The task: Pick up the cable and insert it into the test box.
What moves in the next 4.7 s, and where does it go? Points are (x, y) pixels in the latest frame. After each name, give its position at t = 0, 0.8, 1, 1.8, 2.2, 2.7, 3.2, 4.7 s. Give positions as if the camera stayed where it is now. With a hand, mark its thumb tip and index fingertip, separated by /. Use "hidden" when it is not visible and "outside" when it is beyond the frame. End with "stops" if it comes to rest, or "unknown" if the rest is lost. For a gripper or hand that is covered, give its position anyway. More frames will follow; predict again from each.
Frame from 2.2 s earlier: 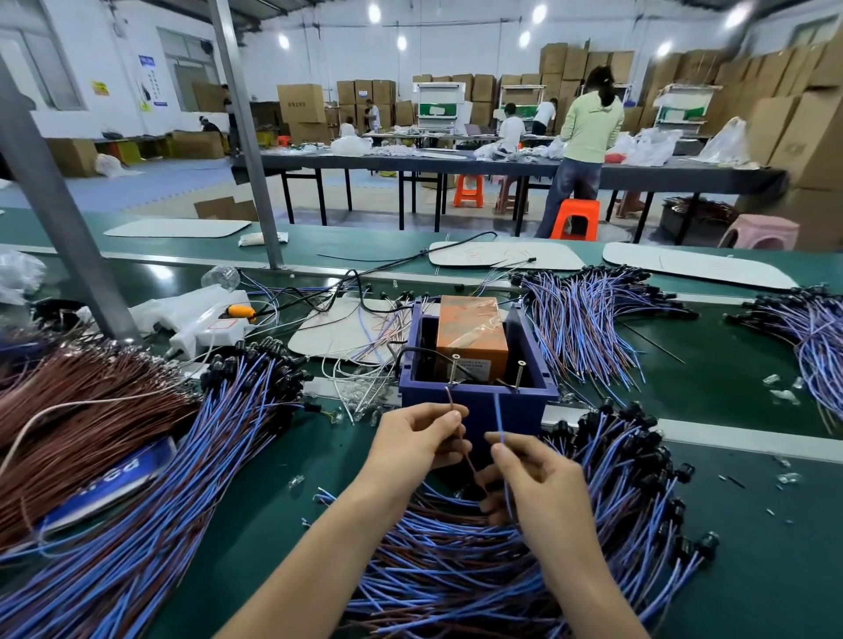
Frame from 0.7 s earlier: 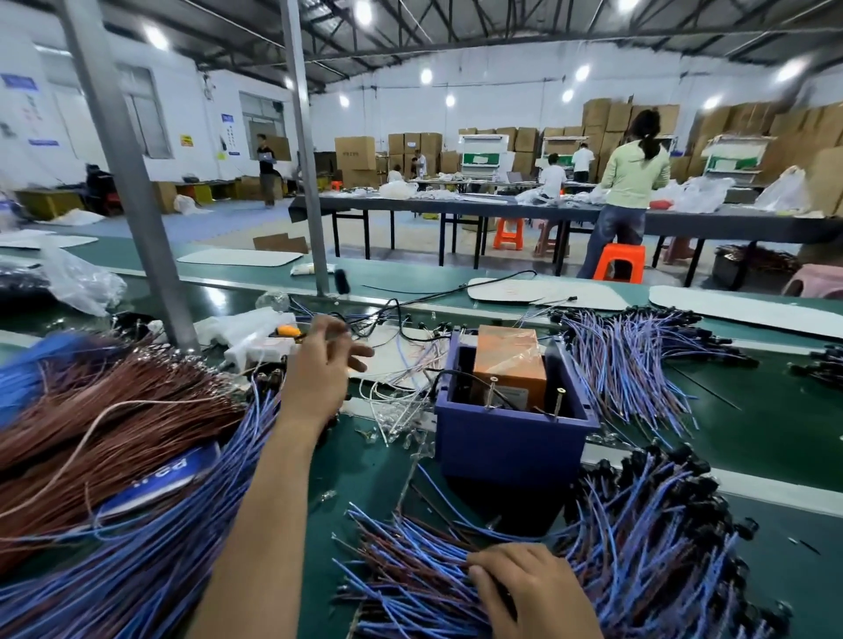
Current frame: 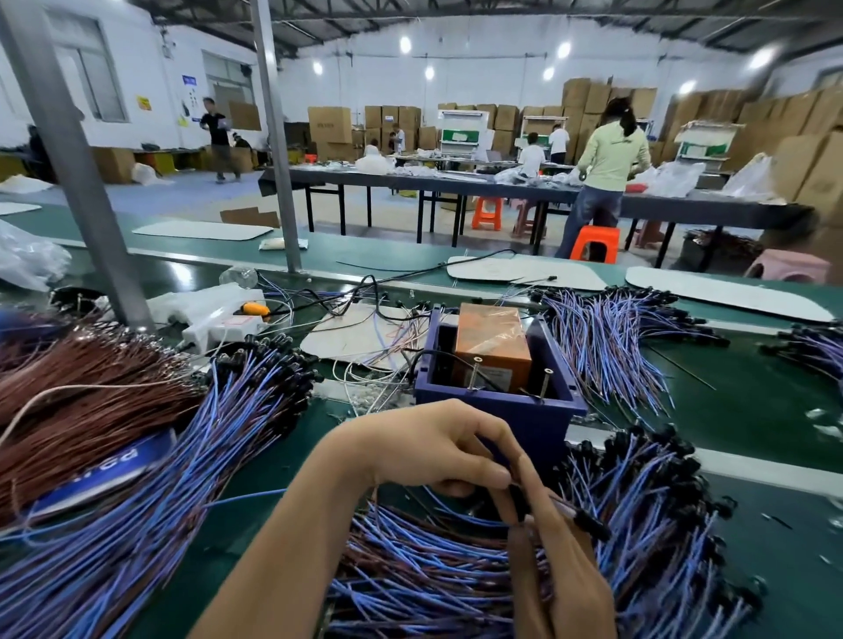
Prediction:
blue and brown cable with black socket: (382, 485) (500, 501) (491, 512) (469, 529) (481, 542) (478, 546) (462, 540) hidden
left hand: (505, 474)/(522, 472) (418, 396)/(430, 383) (455, 394)/(465, 389) (492, 419)/(486, 412) (498, 431)/(495, 418) (483, 433)/(482, 433) (464, 429)/(462, 425) (284, 391)/(293, 389)
right hand: (499, 535)/(523, 443) (588, 527)/(603, 476) (550, 515)/(613, 440) (523, 492)/(600, 412) (488, 443)/(474, 462) (486, 451)/(472, 450) (509, 444)/(505, 446) (425, 529)/(392, 478)

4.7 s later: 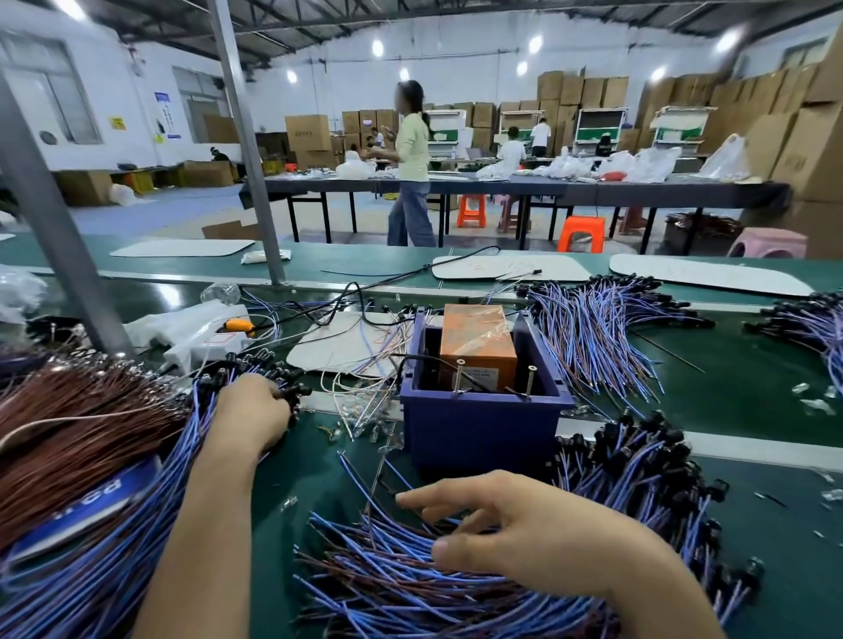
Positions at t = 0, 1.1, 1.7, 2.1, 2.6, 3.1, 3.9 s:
bundle of blue and brown cables with black sockets: (165, 507) (132, 552) (187, 574) (232, 536) stops
blue and brown cable with black socket: hidden hidden hidden hidden (391, 474) (513, 490) (512, 542)
left hand: (269, 408)/(279, 406) (247, 469)/(208, 382) (307, 459)/(267, 398) (245, 409)/(248, 384) (522, 420)/(519, 415) (414, 390)/(417, 393) (499, 412)/(508, 403)
right hand: (413, 541)/(377, 492) (444, 513)/(416, 461) (442, 515)/(415, 462) (459, 500)/(435, 452) (596, 373)/(557, 365) (618, 475)/(603, 470) (519, 430)/(491, 449)

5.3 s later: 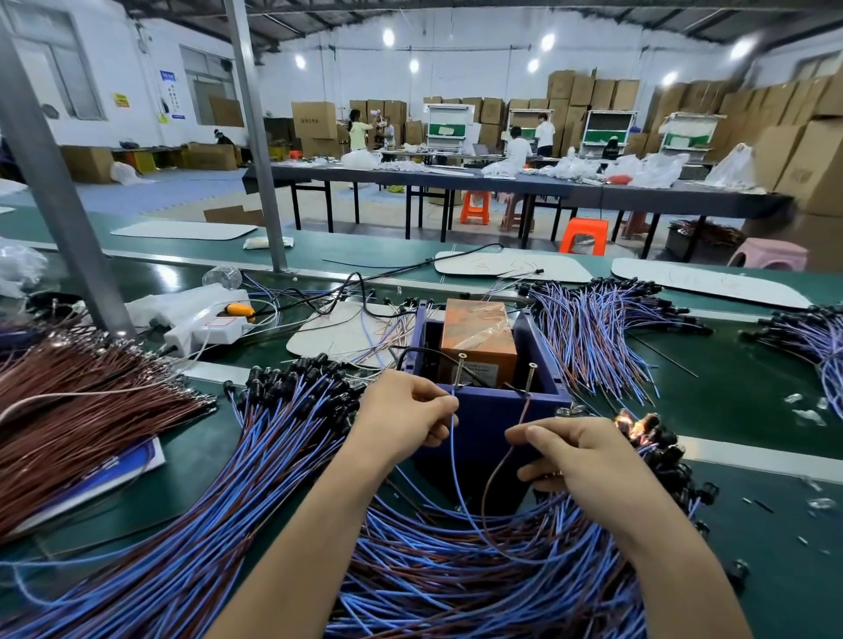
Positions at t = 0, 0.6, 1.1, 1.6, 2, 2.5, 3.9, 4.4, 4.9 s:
blue and brown cable with black socket: hidden hidden hidden (282, 435) (388, 450) (550, 444) (532, 468) stops
left hand: (453, 400)/(458, 412) (366, 372)/(360, 361) (288, 386)/(313, 372) (407, 327)/(412, 280) (510, 390)/(521, 383) (405, 396)/(393, 411) (467, 398)/(474, 411) stops
right hand: (525, 425)/(502, 432) (447, 486)/(421, 504) (445, 490)/(424, 494) (459, 420)/(426, 409) (589, 367)/(551, 347) (709, 423)/(708, 397) (548, 435)/(541, 427) stops

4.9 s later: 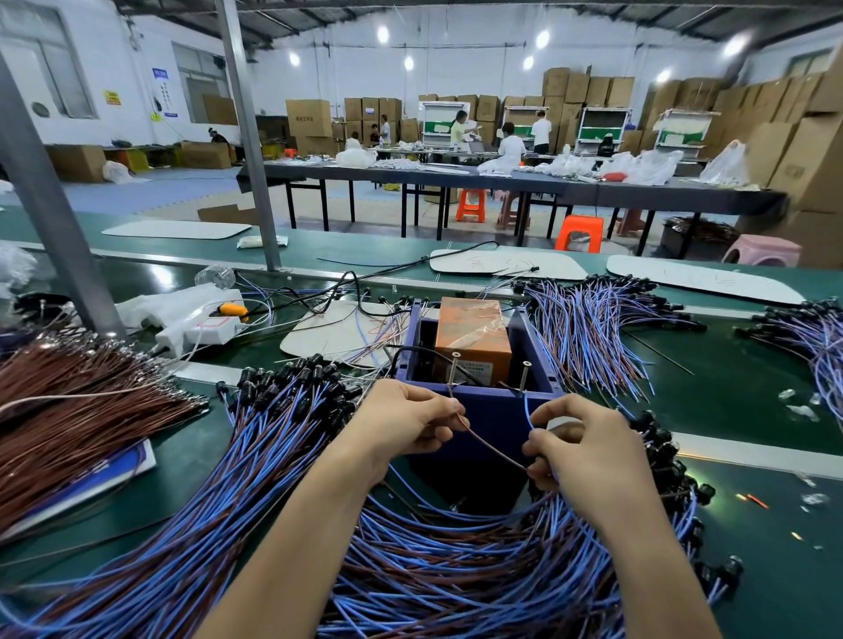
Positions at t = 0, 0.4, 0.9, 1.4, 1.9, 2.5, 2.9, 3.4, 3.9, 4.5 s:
blue and brown cable with black socket: (524, 469) (541, 443) hidden hidden hidden hidden hidden hidden hidden hidden
blue and brown cable with black socket: hidden hidden hidden (321, 418) (521, 430) (524, 490) (522, 446) (515, 495) (501, 518) (498, 518)
left hand: (458, 402)/(465, 416) (418, 367)/(426, 381) (307, 388)/(307, 364) (427, 356)/(425, 345) (454, 427)/(452, 447) (433, 414)/(437, 411) (462, 372)/(460, 332) (461, 383)/(473, 390) (454, 407)/(461, 419) (452, 411)/(459, 427)
right hand: (537, 437)/(529, 427) (522, 415)/(512, 405) (449, 474)/(434, 457) (463, 414)/(446, 350) (647, 385)/(682, 365) (576, 405)/(578, 382) (477, 398)/(478, 389) (553, 409)/(541, 415) (562, 431)/(546, 437) (550, 436)/(538, 446)

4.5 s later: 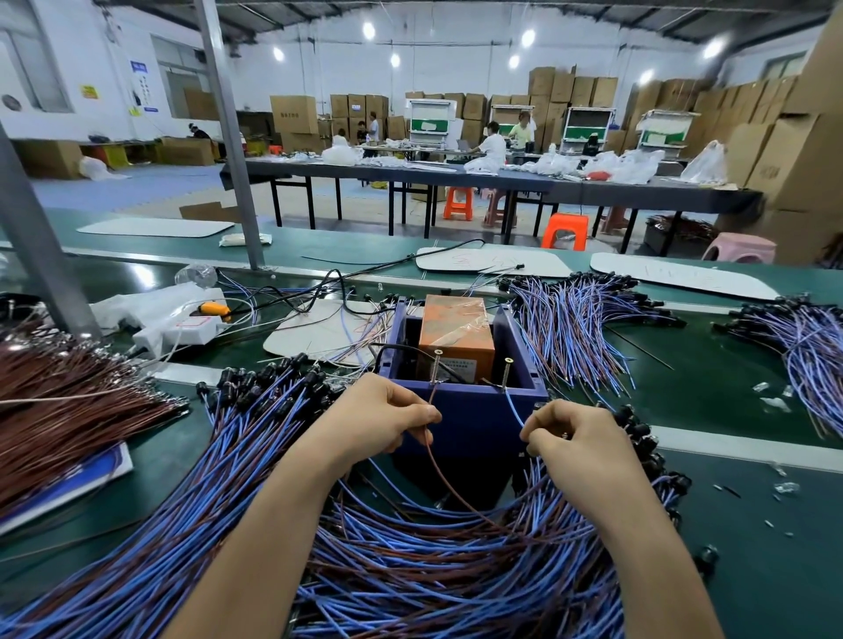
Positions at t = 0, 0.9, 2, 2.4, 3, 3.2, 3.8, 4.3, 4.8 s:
blue and brown cable with black socket: (481, 514) (441, 500) hidden hidden hidden hidden hidden hidden hidden
blue and brown cable with black socket: hidden hidden (355, 440) (511, 404) (504, 503) (504, 507) (509, 511) (487, 527) (489, 526)
left hand: (435, 408)/(442, 424) (403, 383)/(405, 405) (460, 393)/(464, 380) (408, 409)/(416, 427) (454, 400)/(457, 397) (474, 399)/(473, 400) (466, 385)/(482, 394) (445, 408)/(456, 425) (449, 411)/(460, 430)
right hand: (532, 431)/(520, 442) (473, 521)/(445, 537) (505, 392)/(476, 356) (680, 376)/(689, 363) (543, 418)/(540, 401) (473, 422)/(465, 436) (506, 409)/(495, 416) (523, 446)/(511, 442) (516, 448)/(506, 444)

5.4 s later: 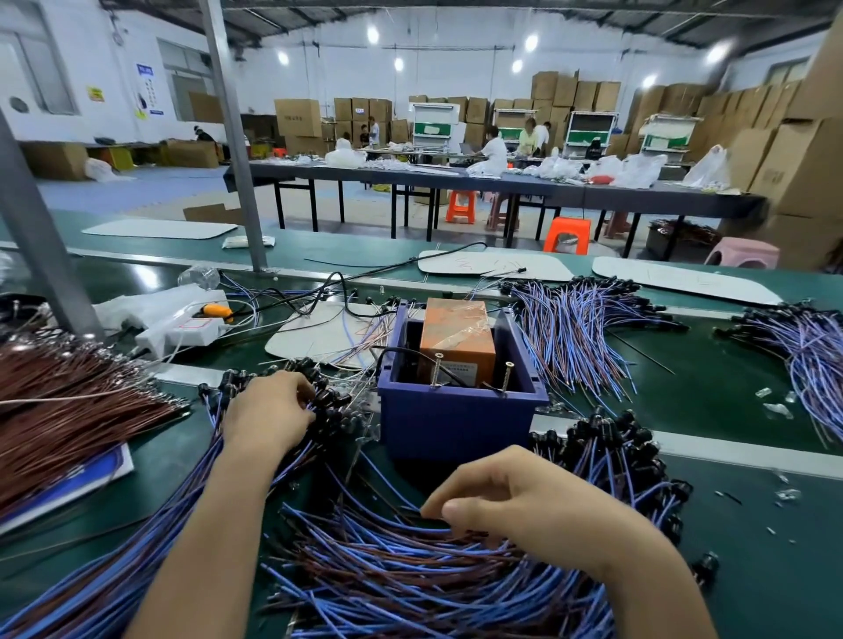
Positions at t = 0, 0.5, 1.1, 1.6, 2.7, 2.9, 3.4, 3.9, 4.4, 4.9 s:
blue and brown cable with black socket: hidden (249, 431) (401, 441) (486, 490) (490, 521) (493, 528) (497, 530) hidden hidden hidden
left hand: (310, 410)/(314, 391) (301, 358)/(307, 330) (465, 406)/(465, 407) (379, 442)/(373, 452) (456, 404)/(457, 409) (447, 405)/(450, 413) (441, 399)/(448, 414) (387, 362)/(397, 385) (324, 440)/(350, 432) (320, 440)/(326, 449)
right hand: (436, 502)/(417, 516) (443, 480)/(421, 483) (521, 375)/(507, 351) (648, 454)/(608, 439) (475, 432)/(456, 435) (486, 439)/(474, 459) (487, 441)/(479, 463) (428, 538)/(408, 555) (421, 527)/(401, 526) (421, 528)/(399, 522)

